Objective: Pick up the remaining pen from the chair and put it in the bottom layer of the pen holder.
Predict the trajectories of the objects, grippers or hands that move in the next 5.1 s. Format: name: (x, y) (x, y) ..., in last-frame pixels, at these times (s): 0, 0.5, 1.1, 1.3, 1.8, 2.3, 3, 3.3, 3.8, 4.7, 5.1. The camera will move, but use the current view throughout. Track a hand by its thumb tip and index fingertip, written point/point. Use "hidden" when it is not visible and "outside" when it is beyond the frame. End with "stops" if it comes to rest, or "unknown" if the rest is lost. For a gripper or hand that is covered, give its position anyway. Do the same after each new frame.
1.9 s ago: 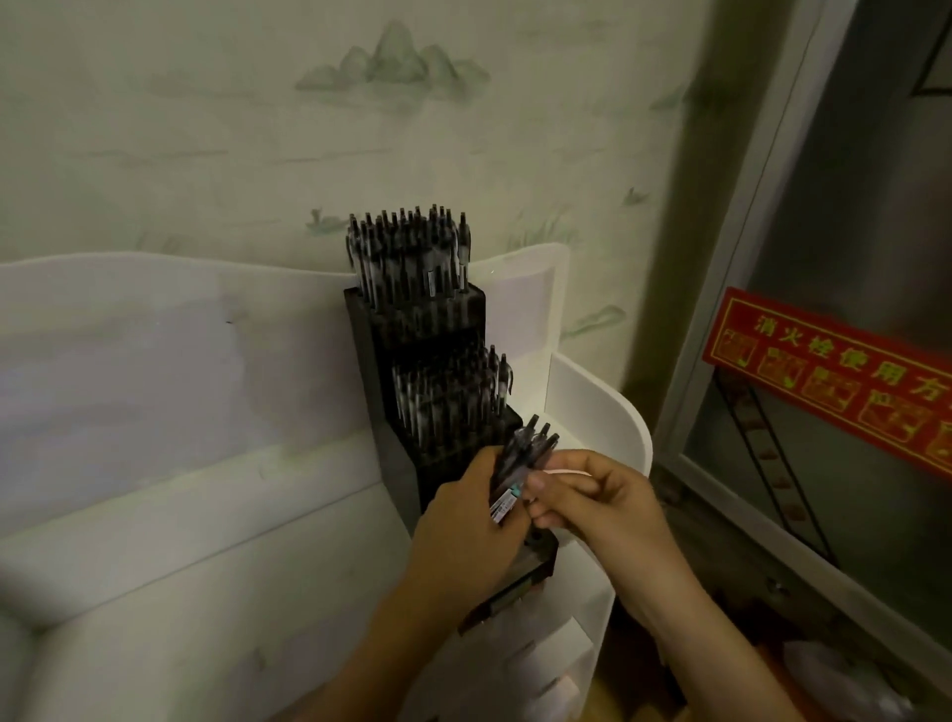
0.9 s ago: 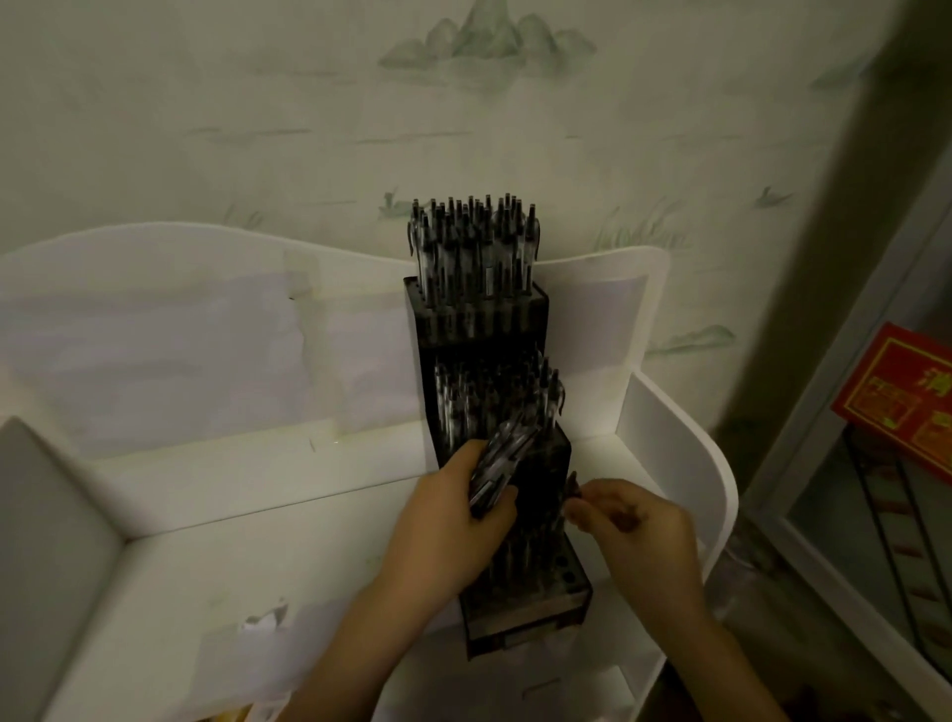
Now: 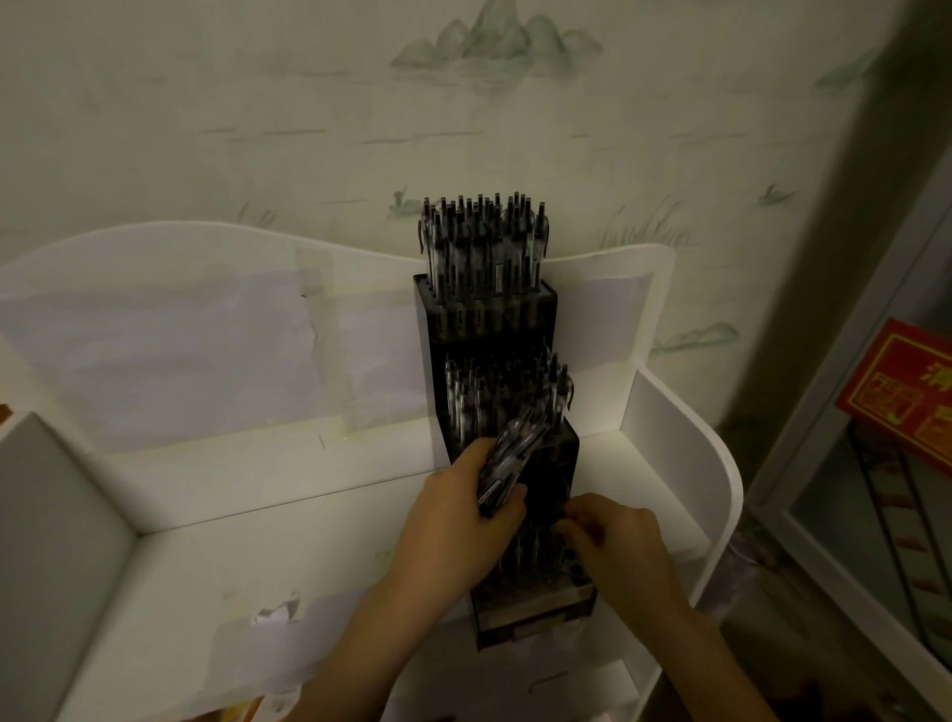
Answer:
bunch of black gel pens: (509, 463) (514, 465) (538, 472) (540, 471) (527, 464) (497, 461) (503, 463) (503, 464) (507, 470) (489, 475) (471, 477)
black gel pen: hidden hidden hidden hidden (585, 437) (588, 504) (572, 530) (574, 532) (578, 534) (576, 532) hidden
left hand: (522, 486)/(518, 454) (529, 491)/(525, 453) (547, 501)/(548, 459) (548, 502)/(547, 472) (542, 489)/(525, 480) (516, 479)/(502, 471) (524, 480)/(511, 472) (521, 485)/(508, 476) (524, 491)/(511, 485) (507, 495)/(495, 486) (491, 498)/(478, 492)
right hand: (563, 523)/(559, 518) (557, 512)/(560, 484) (560, 467)/(545, 444) (562, 471)/(544, 452) (615, 425)/(615, 407) (603, 493)/(597, 472) (582, 527)/(579, 530) (587, 530)/(585, 534) (589, 531)/(591, 533) (578, 525)/(578, 504) (525, 478)/(527, 450)

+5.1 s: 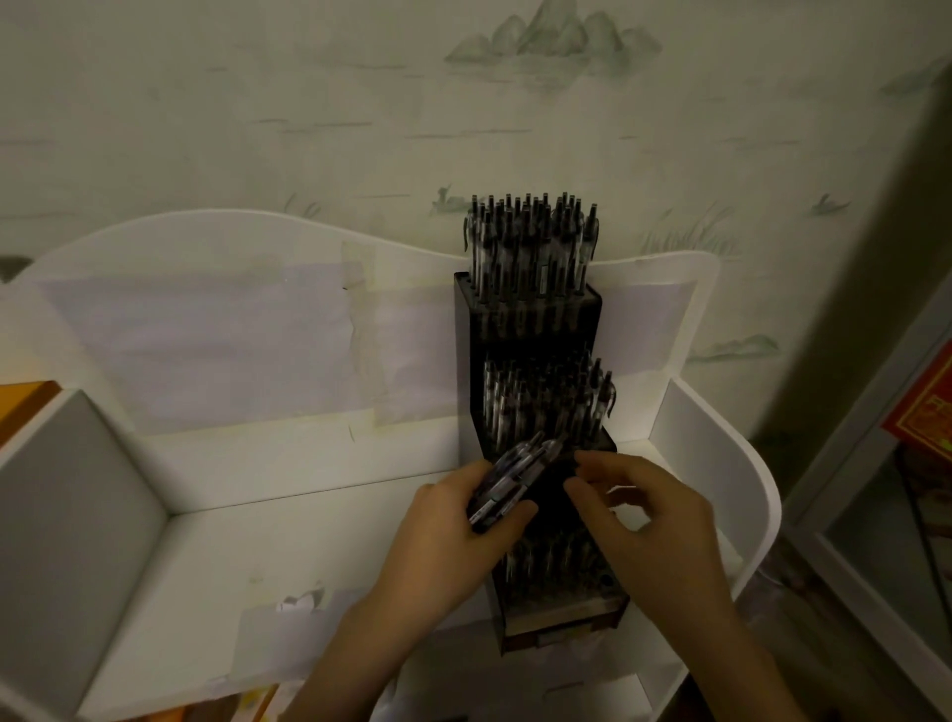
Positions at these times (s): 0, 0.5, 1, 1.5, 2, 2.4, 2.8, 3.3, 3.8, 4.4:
bunch of black gel pens: (512, 481) (470, 494) (442, 473) (452, 477) (474, 492) (494, 509) (495, 497) (484, 493) (475, 490) (472, 488)
black gel pen: hidden (517, 464) (518, 551) (517, 585) hidden hidden hidden hidden hidden hidden
black gel pen: hidden hidden hidden hidden hidden hidden hidden (569, 459) (556, 550) (544, 573)
left hand: (531, 504)/(519, 497) (499, 527)/(482, 506) (465, 499)/(442, 507) (479, 503)/(455, 512) (504, 520)/(482, 526) (521, 537)/(520, 513) (520, 524)/(518, 501) (506, 519)/(496, 516) (501, 509)/(494, 515) (497, 508)/(483, 521)
right hand: (567, 486)/(571, 457) (538, 455)/(532, 437) (525, 543)/(525, 538) (513, 578)/(519, 578) (540, 518)/(534, 498) (518, 505)/(492, 476) (520, 507)/(510, 487) (614, 446)/(601, 437) (571, 540)/(562, 518) (551, 564)/(538, 548)

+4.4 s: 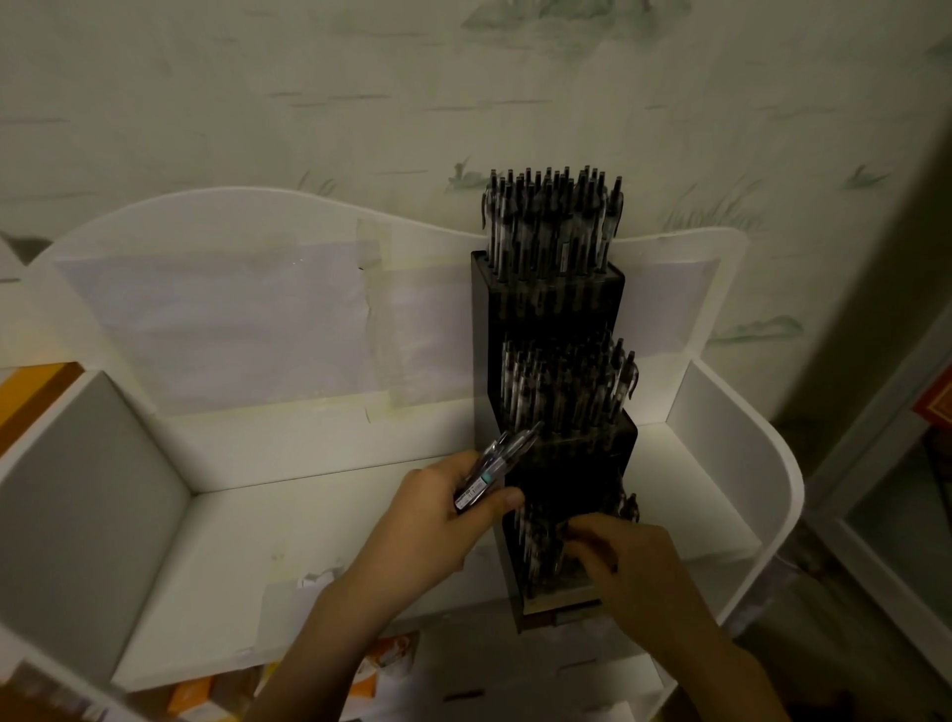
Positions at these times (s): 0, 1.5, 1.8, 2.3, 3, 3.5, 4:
bunch of black gel pens: (492, 469) (505, 472) (508, 468) (512, 469) (534, 473) (543, 468) hidden
black gel pen: hidden (626, 449) (623, 495) (584, 537) hidden hidden hidden
black gel pen: hidden hidden hidden hidden hidden (594, 466) (634, 501)
left hand: (518, 489)/(504, 501) (527, 485)/(515, 499) (531, 482)/(514, 494) (536, 484)/(522, 495) (557, 491)/(541, 494) (581, 502)/(563, 495) (550, 459)/(566, 469)
right hand: (570, 545)/(557, 529) (671, 443)/(654, 436) (631, 494)/(636, 472) (582, 534)/(592, 514) (598, 496)/(602, 470) (634, 461)/(622, 443) (645, 493)/(645, 473)

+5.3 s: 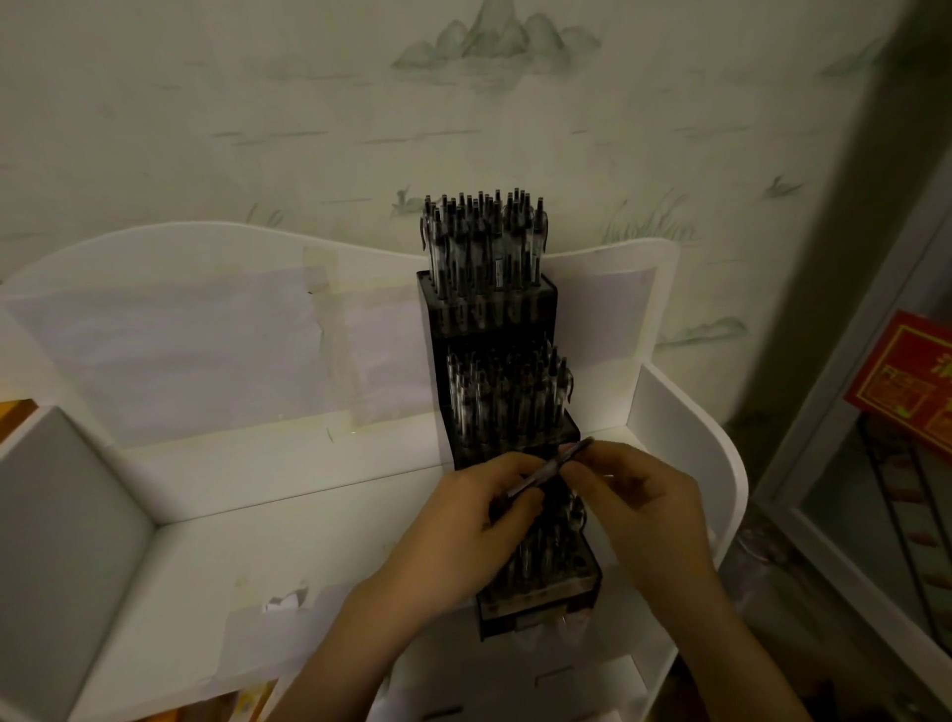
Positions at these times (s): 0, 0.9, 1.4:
black gel pen: (544, 472) (583, 512) (578, 525)
left hand: (537, 491)/(563, 472) (540, 471)/(546, 418) (542, 471)/(547, 420)
right hand: (571, 471)/(567, 458) (594, 504)/(586, 483) (586, 508)/(577, 492)

